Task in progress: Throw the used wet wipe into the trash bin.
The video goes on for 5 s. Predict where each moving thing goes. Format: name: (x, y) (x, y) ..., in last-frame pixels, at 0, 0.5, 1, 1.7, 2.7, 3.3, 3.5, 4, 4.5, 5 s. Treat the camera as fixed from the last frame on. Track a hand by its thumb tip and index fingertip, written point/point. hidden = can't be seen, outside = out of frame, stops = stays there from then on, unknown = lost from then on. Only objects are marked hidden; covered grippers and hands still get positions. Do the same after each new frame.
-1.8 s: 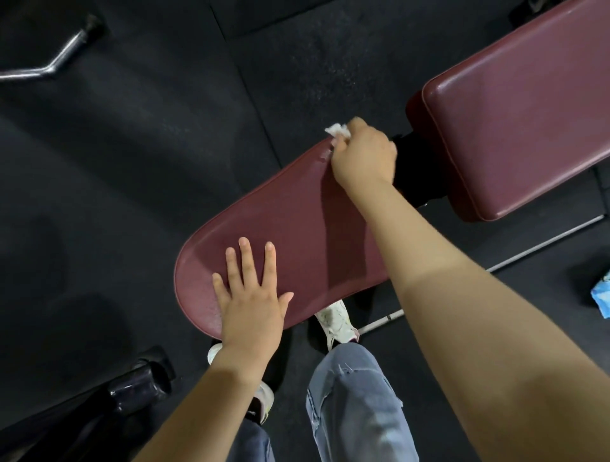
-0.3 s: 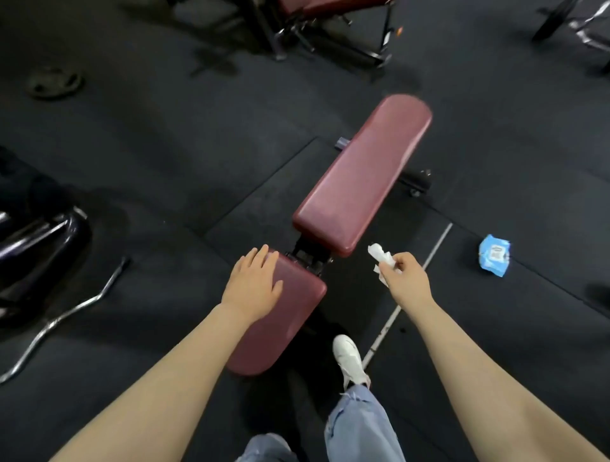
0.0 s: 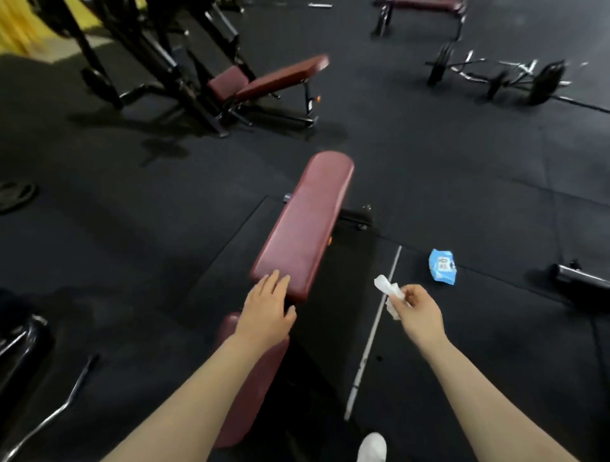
white wet wipe: (390, 291) (567, 293) (582, 264) (597, 203) (499, 243) (479, 262) (481, 262) (510, 229) (562, 171) hidden
blue wet wipe package: (442, 267) (442, 267) (442, 267) (442, 267) (442, 267) (442, 267) (442, 267) (460, 237) (507, 170) (576, 101)
left hand: (292, 301)/(284, 270) (457, 263)/(452, 235) (472, 221)/(471, 202) (506, 190)/(501, 180) (465, 248)/(459, 242) (451, 263)/(441, 258) (451, 265)/(440, 257) (468, 238)/(463, 226) (517, 169)/(514, 161) (580, 94)/(588, 75)
right hand: (392, 293)/(397, 301) (575, 304)/(574, 303) (589, 271)/(589, 266) (605, 204)/(599, 205) (504, 243)/(503, 243) (485, 264)/(483, 262) (486, 263)/(484, 261) (515, 229)/(513, 230) (571, 175)/(574, 172) (588, 109)/(582, 107)

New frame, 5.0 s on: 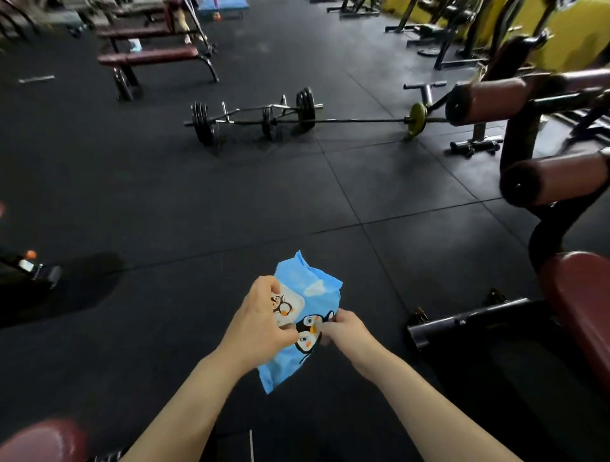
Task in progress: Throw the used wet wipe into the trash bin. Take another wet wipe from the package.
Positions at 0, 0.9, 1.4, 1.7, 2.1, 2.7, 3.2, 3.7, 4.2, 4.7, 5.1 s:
white wet wipe: hidden hidden hidden (363, 132) (397, 115) (455, 100) (518, 104) (597, 106) outside outside outside
blue wet wipe package: (297, 314) (326, 187) (333, 136) (343, 112) (373, 92) (430, 75) (492, 80) (571, 86) outside outside outside
left hand: (291, 328)/(282, 293) (321, 179)/(313, 171) (326, 124)/(328, 120) (344, 103)/(344, 102) (375, 84)/(373, 84) (433, 69)/(433, 66) (498, 75)/(499, 71) (580, 79)/(583, 76) outside outside outside
right hand: (319, 335)/(310, 328) (337, 176)/(332, 181) (343, 129)/(340, 133) (364, 116)/(361, 121) (402, 109)/(398, 104) (456, 94)/(460, 93) (522, 100)/(521, 99) (601, 102)/(599, 105) outside outside outside

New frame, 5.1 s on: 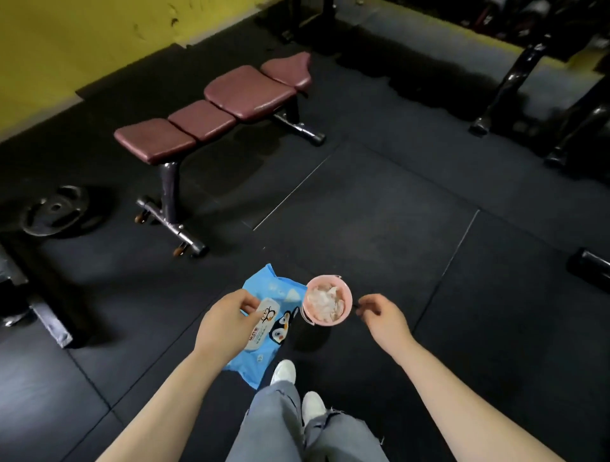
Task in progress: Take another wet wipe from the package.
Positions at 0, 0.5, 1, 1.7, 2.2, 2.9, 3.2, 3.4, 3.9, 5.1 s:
blue wet wipe package: (266, 323) (350, 294) (494, 351) outside outside outside outside outside outside outside
left hand: (260, 310)/(259, 310) (350, 281)/(349, 278) (500, 326)/(502, 327) outside outside outside outside outside outside outside
right hand: (367, 314)/(357, 304) (363, 319)/(359, 313) (503, 357)/(505, 363) outside outside outside outside outside outside outside

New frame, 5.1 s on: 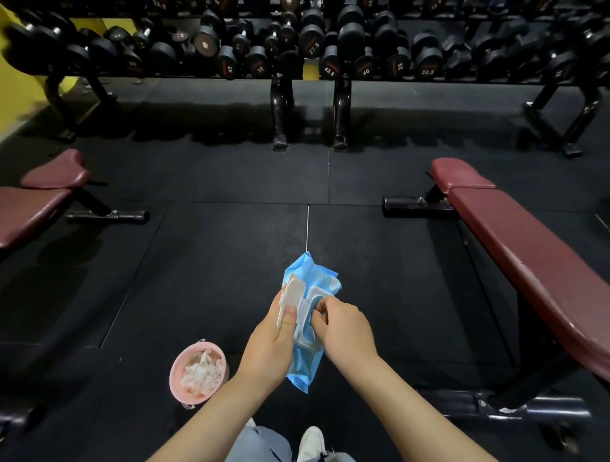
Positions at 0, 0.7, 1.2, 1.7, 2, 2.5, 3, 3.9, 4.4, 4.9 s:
blue wet wipe package: (308, 319) (311, 320) (303, 320) (300, 320) (301, 323) (298, 330) (294, 330) (287, 328) (294, 341) (291, 341)
white wet wipe: hidden (321, 315) (311, 313) (313, 309) (314, 309) (317, 310) (312, 321) (339, 316) (295, 336) (290, 340)
left hand: (293, 301)/(296, 283) (289, 300)/(296, 288) (279, 298)/(289, 289) (280, 299)/(289, 287) (285, 301)/(292, 287) (275, 304)/(284, 296) (275, 307)/(281, 294) (265, 302)/(271, 291) (275, 303)/(290, 304) (274, 300)/(286, 299)
right hand: (312, 305)/(316, 315) (325, 310)/(324, 319) (321, 311)/(323, 320) (309, 312)/(311, 315) (307, 312)/(313, 322) (325, 306)/(323, 317) (315, 312)/(315, 310) (348, 282)/(349, 304) (310, 299)/(291, 307) (285, 323)/(282, 318)

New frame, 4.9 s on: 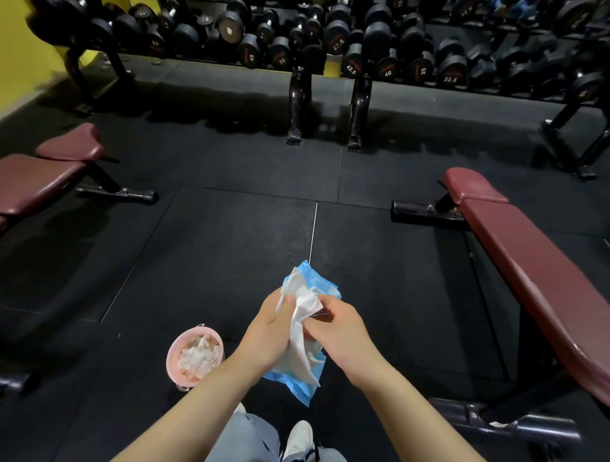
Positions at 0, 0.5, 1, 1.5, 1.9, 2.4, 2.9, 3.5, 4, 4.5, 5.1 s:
blue wet wipe package: (303, 332) (294, 334) (300, 338) (303, 346) (290, 351) (293, 347) (291, 347) (297, 352) (267, 319) (283, 316) (285, 316)
white wet wipe: (303, 331) (321, 323) (316, 317) (306, 325) (310, 317) (308, 318) (316, 327) (303, 327) (397, 341) (378, 341) (355, 340)
white wet wipe: hidden hidden hidden hidden hidden hidden hidden hidden (279, 297) (290, 293) (317, 303)
left hand: (291, 290)/(300, 290) (281, 292)/(290, 292) (291, 293)/(307, 299) (298, 292)/(304, 325) (281, 296)/(297, 317) (284, 293)/(306, 312) (277, 289)/(300, 321) (291, 297)/(301, 321) (243, 284)/(249, 302) (265, 281)/(269, 303) (258, 277)/(273, 297)
right hand: (300, 314)/(296, 309) (328, 306)/(320, 304) (322, 310)/(320, 319) (298, 314)/(291, 320) (345, 294)/(338, 300) (305, 316)/(306, 310) (344, 313)/(343, 310) (325, 328)/(300, 326) (412, 307)/(405, 302) (277, 312)/(299, 303) (337, 301)/(326, 309)

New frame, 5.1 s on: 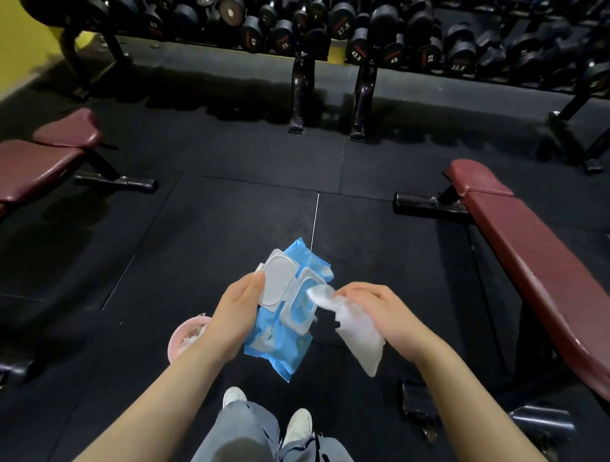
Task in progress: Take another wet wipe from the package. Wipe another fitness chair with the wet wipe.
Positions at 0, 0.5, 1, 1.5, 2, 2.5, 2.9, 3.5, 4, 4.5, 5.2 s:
blue wet wipe package: (289, 310) (294, 307) (297, 308) (311, 315) (312, 321) (309, 319) (303, 318) (314, 321) (331, 287) (350, 307) (350, 307)
white wet wipe: (360, 335) (341, 349) (328, 341) (333, 366) (343, 359) (341, 355) (346, 358) (356, 357) (377, 321) (401, 293) (472, 286)
white wet wipe: (322, 297) (312, 309) (311, 307) hidden hidden hidden hidden hidden hidden hidden hidden
left hand: (261, 270)/(277, 290) (277, 269)/(289, 292) (271, 269)/(288, 287) (294, 273)/(310, 262) (285, 274)/(302, 289) (306, 318)/(275, 272) (304, 315)/(294, 292) (314, 317)/(304, 287) (325, 274)/(293, 246) (388, 297)/(390, 269) (491, 275)/(484, 280)
right hand: (343, 296)/(331, 304) (310, 295)/(328, 306) (311, 297)/(330, 290) (321, 305)/(318, 299) (323, 301)/(332, 315) (321, 307)/(321, 307) (318, 318)/(326, 307) (321, 312)/(323, 307) (367, 283)/(383, 271) (410, 278)/(404, 272) (505, 320)/(519, 312)

